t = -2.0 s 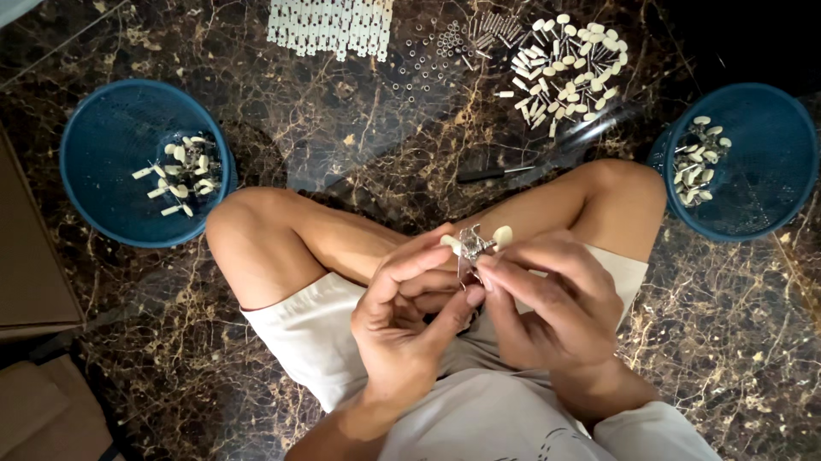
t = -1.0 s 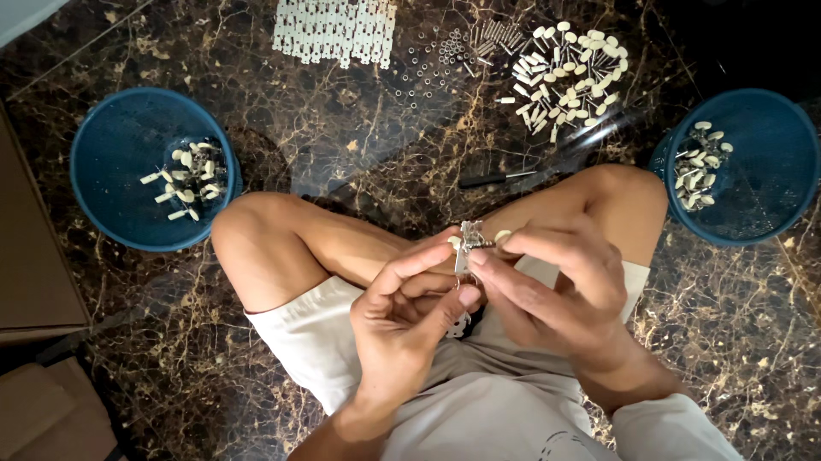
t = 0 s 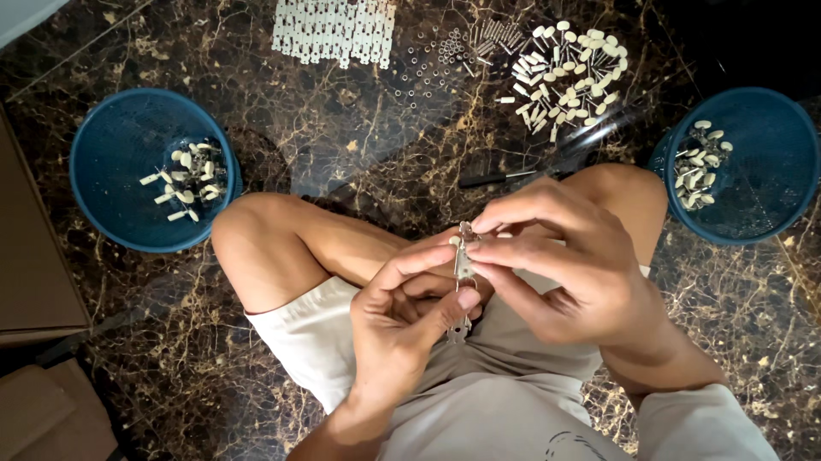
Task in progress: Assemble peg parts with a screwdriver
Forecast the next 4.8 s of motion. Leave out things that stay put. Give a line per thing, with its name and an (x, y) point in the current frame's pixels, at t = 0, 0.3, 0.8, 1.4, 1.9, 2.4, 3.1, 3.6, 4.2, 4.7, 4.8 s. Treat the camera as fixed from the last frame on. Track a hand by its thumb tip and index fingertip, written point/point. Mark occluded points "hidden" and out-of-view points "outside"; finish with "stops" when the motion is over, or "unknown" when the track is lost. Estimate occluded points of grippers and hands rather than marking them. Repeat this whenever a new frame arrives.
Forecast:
metal tuner plate with cream-knobbed peg: (464, 277) (466, 277) (465, 278) (412, 267) (454, 278) (464, 280) (481, 288) (479, 285) (481, 290) (472, 288) (472, 286)
black-handled screwdriver: (496, 178) (496, 178) (496, 178) (496, 178) (496, 178) (496, 178) (496, 178) (496, 178) (496, 178) (496, 178) (476, 182)
left hand: (472, 300)/(452, 256) (471, 303)/(450, 255) (472, 304)/(449, 256) (419, 286)/(389, 243) (460, 302)/(429, 258) (469, 304)/(440, 261) (486, 313)/(459, 271) (484, 308)/(457, 270) (487, 310)/(462, 268) (475, 306)/(449, 269) (476, 306)/(448, 269)
right hand: (473, 260)/(474, 248) (502, 246)/(495, 219) (539, 207)/(522, 213) (475, 131)/(473, 131) (458, 133)/(459, 134) (515, 207)/(528, 198) (500, 276)/(488, 271) (494, 269)/(488, 266) (490, 292)/(499, 264) (484, 194)/(473, 178) (476, 194)/(467, 180)

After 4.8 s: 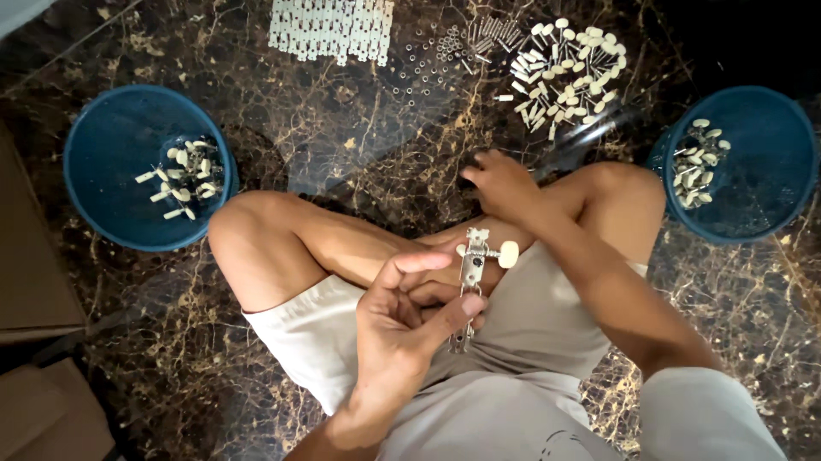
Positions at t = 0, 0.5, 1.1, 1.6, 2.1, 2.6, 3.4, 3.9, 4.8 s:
metal tuner plate with cream-knobbed peg: (471, 286) (456, 283) (454, 286) (460, 285) (460, 280) (462, 280) stops
black-handled screwdriver: (475, 181) (529, 151) (597, 335) (588, 324) (565, 327) (518, 292) (523, 280) stops
small black screw: (477, 261) (459, 256) (457, 256) (467, 258) (466, 253) hidden hidden hidden hidden
right hand: (475, 192)/(466, 178) (568, 149)/(595, 128) (647, 363)/(664, 339) (651, 373)/(700, 346) (611, 385)/(587, 320) (582, 337)/(502, 272) (577, 327)/(581, 330) (575, 353)/(584, 291) (635, 325)/(607, 330)

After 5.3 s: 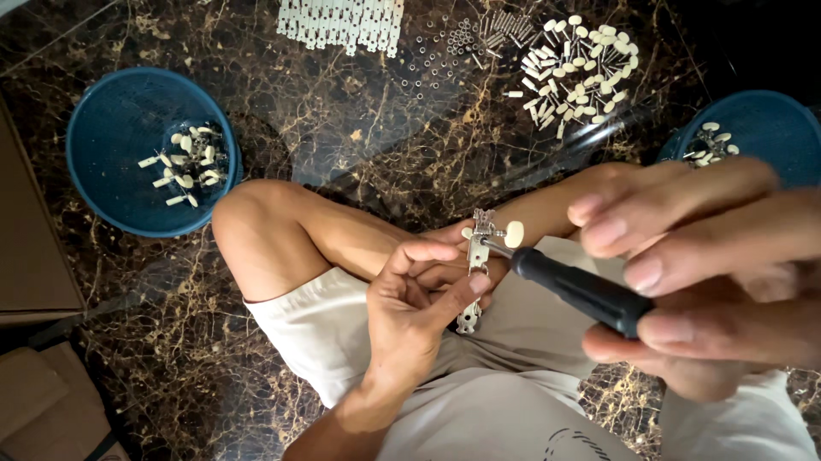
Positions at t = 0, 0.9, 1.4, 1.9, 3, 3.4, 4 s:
right hand: (568, 352)/(652, 329) (589, 308)/(656, 325) (654, 314)/(651, 324) (651, 344)/(653, 329) (616, 339)/(636, 321) (582, 330)/(634, 327) (632, 351)/(640, 335)

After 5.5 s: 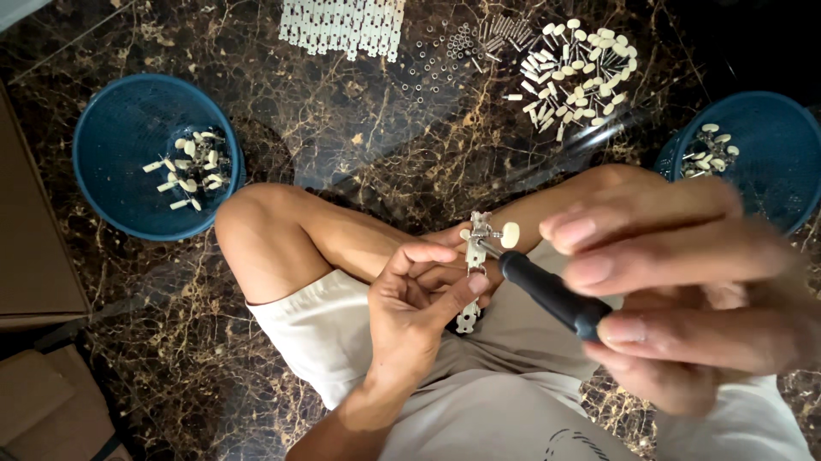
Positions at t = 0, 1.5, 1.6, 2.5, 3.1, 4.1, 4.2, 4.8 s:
metal tuner plate with cream-knobbed peg: (475, 270) (422, 246) (423, 250) (426, 273) (425, 270) (423, 260) stops
black-handled screwdriver: (538, 284) (587, 247) (581, 234) (539, 285) (537, 300) (519, 278) (518, 279) (512, 275)
left hand: (478, 285)/(454, 261) (406, 229)/(396, 200) (409, 236)/(406, 206) (384, 236)/(428, 229) (388, 238)/(422, 240) (390, 236)/(414, 237) (390, 237)/(414, 239) (388, 233)/(407, 228)
right hand: (604, 328)/(624, 330) (679, 241)/(661, 227) (628, 242)/(635, 225) (534, 305)/(542, 265) (536, 312)/(546, 286) (522, 292)/(493, 265) (517, 293)/(493, 268) (544, 286)/(485, 273)

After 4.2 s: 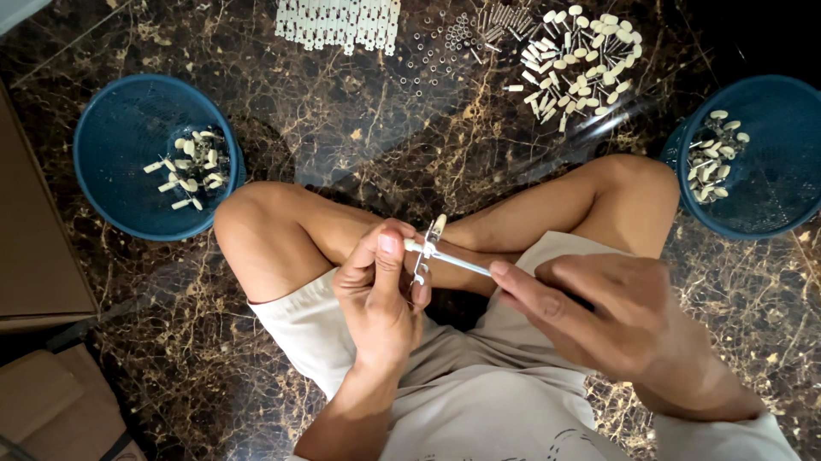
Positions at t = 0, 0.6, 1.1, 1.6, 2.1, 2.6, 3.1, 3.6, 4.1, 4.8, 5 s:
metal tuner plate with cream-knobbed peg: (423, 259) (418, 258) (420, 253) (413, 251) (418, 252) (418, 252) (424, 249) (424, 246) (427, 244) (416, 250) (445, 271)
black-handled screwdriver: (520, 278) (521, 276) (516, 278) (513, 277) (513, 273) (511, 268) (516, 267) (519, 265) (525, 264) (610, 249) (634, 251)
left hand: (390, 236)/(414, 237) (387, 232)/(407, 226) (380, 226)/(398, 219) (374, 226)/(408, 249) (384, 226)/(413, 251) (384, 224)/(411, 257) (390, 223)/(417, 251) (391, 219)/(418, 252) (397, 218)/(421, 254) (400, 201)/(427, 271) (434, 220)/(453, 314)
right hand: (519, 292)/(494, 267) (546, 284)/(485, 271) (542, 292)/(474, 261) (525, 288)/(466, 257) (524, 285)/(465, 256) (533, 283)/(472, 264) (523, 283)/(474, 256) (521, 273)/(471, 247) (506, 273)/(477, 241) (572, 259)/(557, 225) (560, 266)/(556, 238)

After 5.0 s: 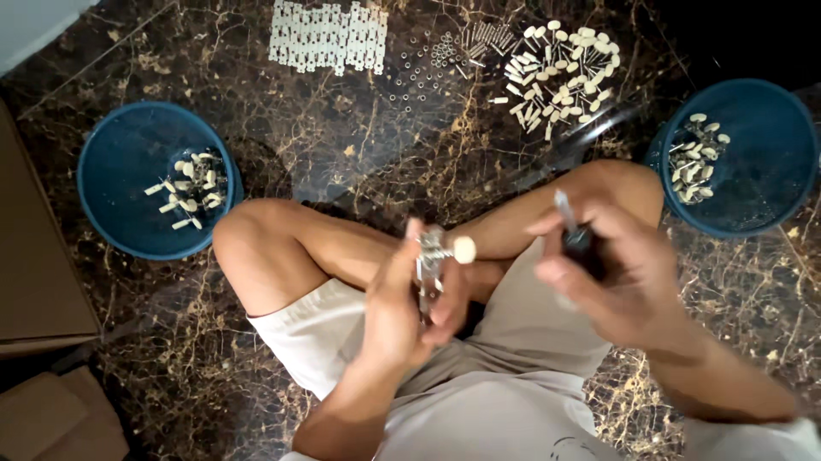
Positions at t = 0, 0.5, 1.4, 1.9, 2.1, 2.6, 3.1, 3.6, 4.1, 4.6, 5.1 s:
metal tuner plate with cream-knobbed peg: (430, 273) (458, 287) (455, 281) (455, 268) (451, 258) (431, 246) (411, 242) (412, 240) (416, 251) (442, 254) (443, 262)
black-handled screwdriver: (577, 238) (526, 249) (519, 236) (504, 219) (502, 195) (459, 172) (457, 180) stops
small black screw: hidden hidden hidden (457, 245) (453, 238) (431, 227) (407, 224) (408, 218) (410, 225) (438, 221) (443, 231)
cream-knobbed worm peg: hidden hidden hidden hidden hidden hidden hidden hidden (577, 84) (461, 272) (451, 270)
left hand: (417, 225)/(439, 314) (443, 258)/(477, 248) (441, 254)/(465, 219) (466, 286)/(480, 273) (454, 272)/(480, 251) (433, 260)/(436, 245) (413, 258)/(415, 243) (412, 259)/(411, 244) (412, 274)/(419, 253) (436, 281)/(435, 252) (437, 292)/(440, 260)
right hand: (538, 264)/(533, 237) (492, 265)/(487, 264) (489, 255)/(488, 255) (488, 239)/(480, 231) (515, 225)/(483, 210) (458, 179)/(456, 175) (483, 154)/(477, 150) (550, 112)/(543, 100) (569, 78)/(571, 82) (479, 268)/(473, 259) (461, 275)/(462, 264)

